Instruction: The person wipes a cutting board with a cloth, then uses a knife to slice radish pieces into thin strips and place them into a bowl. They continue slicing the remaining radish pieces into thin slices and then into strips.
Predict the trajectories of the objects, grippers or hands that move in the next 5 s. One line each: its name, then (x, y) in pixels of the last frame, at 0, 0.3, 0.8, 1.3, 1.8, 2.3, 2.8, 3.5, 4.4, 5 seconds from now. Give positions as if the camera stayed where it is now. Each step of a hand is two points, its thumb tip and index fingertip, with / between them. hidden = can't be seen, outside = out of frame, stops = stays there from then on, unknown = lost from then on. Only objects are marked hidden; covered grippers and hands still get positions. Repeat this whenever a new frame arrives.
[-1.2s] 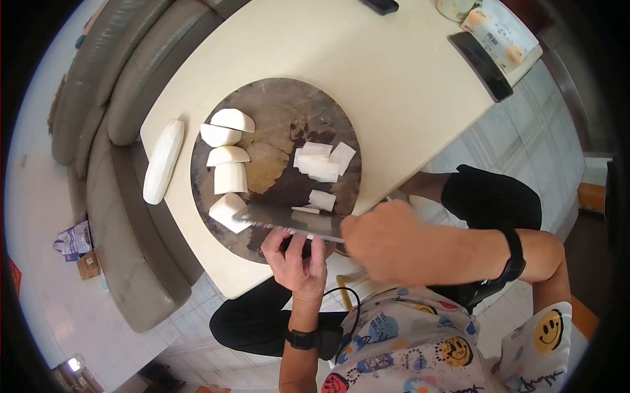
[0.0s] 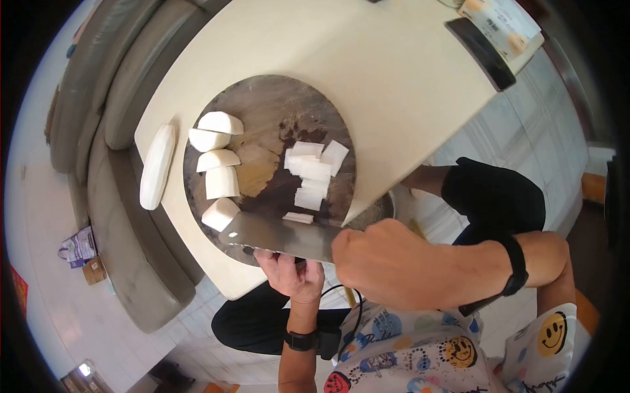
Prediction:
steel cleaver: (282, 237) (278, 227) (293, 245) (295, 249) (278, 226) (294, 244) (299, 249) (287, 218) (297, 249) (278, 232)
right hand: (364, 273)/(361, 259) (353, 261)/(349, 256) (382, 274)/(382, 262) (391, 278)/(383, 257) (359, 261)/(358, 256) (382, 275)/(384, 262) (394, 277)/(384, 255) (350, 248)/(352, 241) (388, 281)/(384, 264) (359, 268)/(359, 256)

